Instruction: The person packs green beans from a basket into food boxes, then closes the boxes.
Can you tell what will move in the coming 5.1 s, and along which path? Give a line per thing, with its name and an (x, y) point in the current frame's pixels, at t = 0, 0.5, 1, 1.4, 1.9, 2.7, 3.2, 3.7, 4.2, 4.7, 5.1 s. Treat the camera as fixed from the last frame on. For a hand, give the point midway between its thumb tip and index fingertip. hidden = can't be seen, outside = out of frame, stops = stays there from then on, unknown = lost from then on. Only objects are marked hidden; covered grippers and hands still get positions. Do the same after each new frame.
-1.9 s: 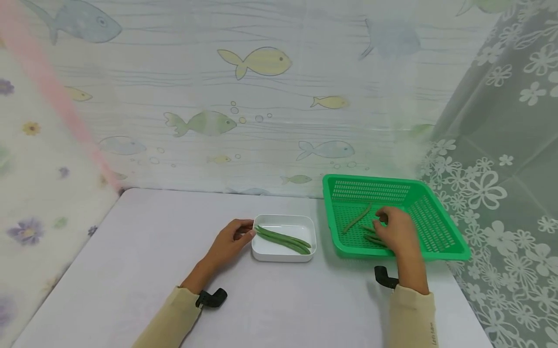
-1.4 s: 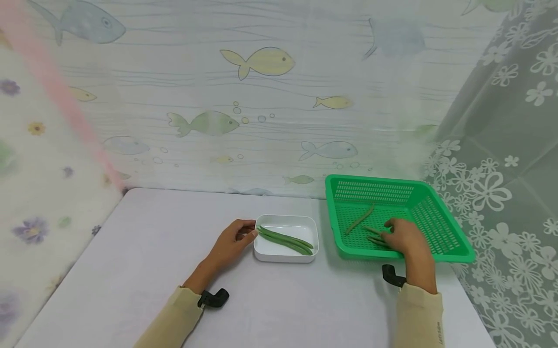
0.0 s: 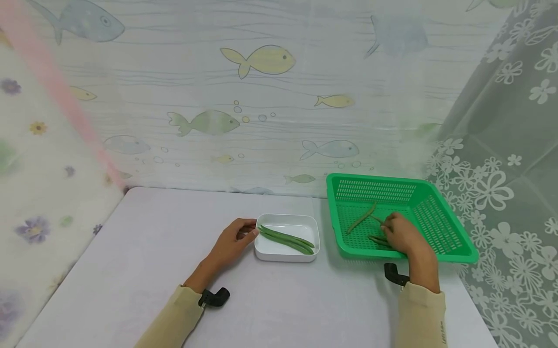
green bean: (388, 227) (384, 213) (368, 202) (354, 200) (319, 202) (279, 222) (282, 228) (284, 231) (284, 235) stops
right hand: (379, 229) (375, 217) (362, 207) (348, 204) (322, 210) (283, 231) (283, 234) (284, 235) (285, 234) (280, 235) (296, 225)

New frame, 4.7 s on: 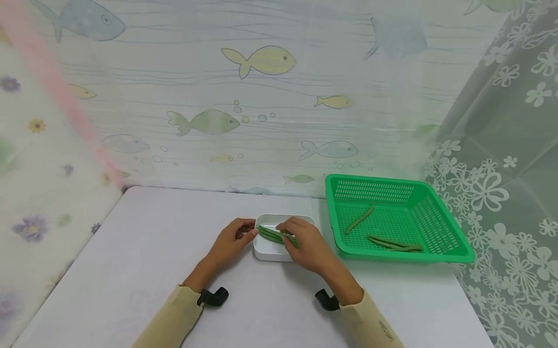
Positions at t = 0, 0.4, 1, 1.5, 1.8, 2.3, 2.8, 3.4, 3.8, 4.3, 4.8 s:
green bean: (360, 218) (360, 218) (360, 218) (360, 218) (360, 218) (360, 218) (361, 222) (362, 225) (359, 225) (356, 228) (355, 231)
right hand: (278, 234) (294, 224) (330, 212) (358, 212) (360, 215) (350, 223) (348, 230) (350, 234) (351, 236) (352, 237) (355, 227)

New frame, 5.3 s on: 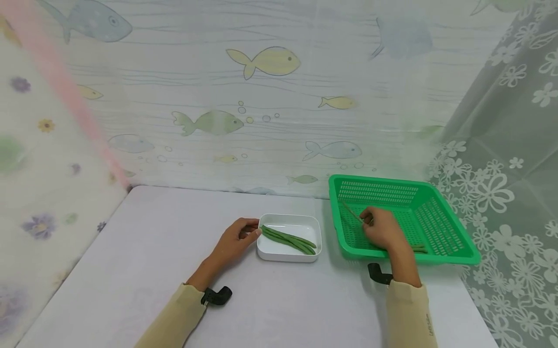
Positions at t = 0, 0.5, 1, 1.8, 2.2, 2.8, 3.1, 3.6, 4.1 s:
green bean: (361, 220) (360, 209) (339, 203) (292, 218) (286, 227) (285, 235) stops
right hand: (358, 221) (360, 212) (343, 210) (298, 227) (291, 233) (291, 239) (291, 240) (290, 240) (296, 233)

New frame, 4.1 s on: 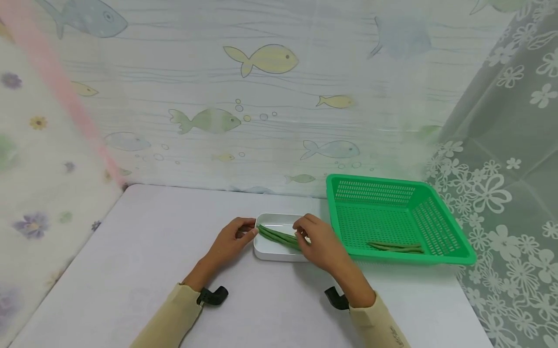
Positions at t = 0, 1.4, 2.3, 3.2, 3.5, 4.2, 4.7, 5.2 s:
green bean: (393, 246) (393, 246) (382, 244) (391, 245) (390, 245) (392, 242) (392, 236) (392, 229)
right hand: (293, 233) (372, 226) (381, 239) (379, 248) (379, 248) (381, 244) (377, 235) (373, 226)

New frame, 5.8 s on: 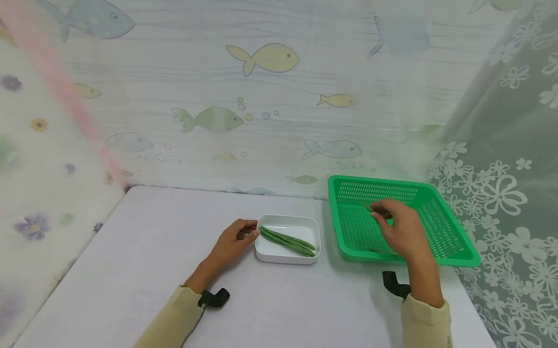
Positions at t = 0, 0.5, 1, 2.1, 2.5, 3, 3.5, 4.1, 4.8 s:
green bean: (382, 215) (364, 210) (338, 225) (295, 240) (290, 241) (292, 245) (292, 246) (296, 249) (296, 249)
right hand: (368, 211) (347, 208) (324, 224) (281, 236) (279, 240) (281, 240) (278, 241) (294, 236) (336, 223)

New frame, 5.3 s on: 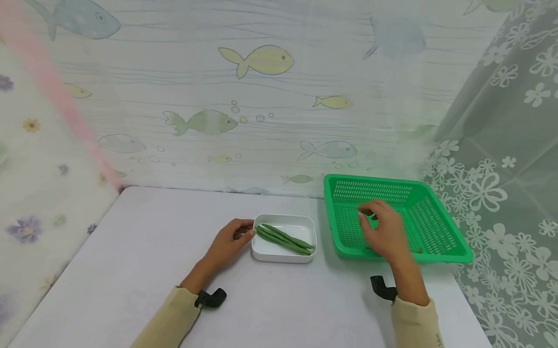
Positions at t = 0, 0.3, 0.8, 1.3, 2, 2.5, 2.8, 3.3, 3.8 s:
right hand: (357, 213) (369, 218) (383, 229) (388, 235) (385, 240) stops

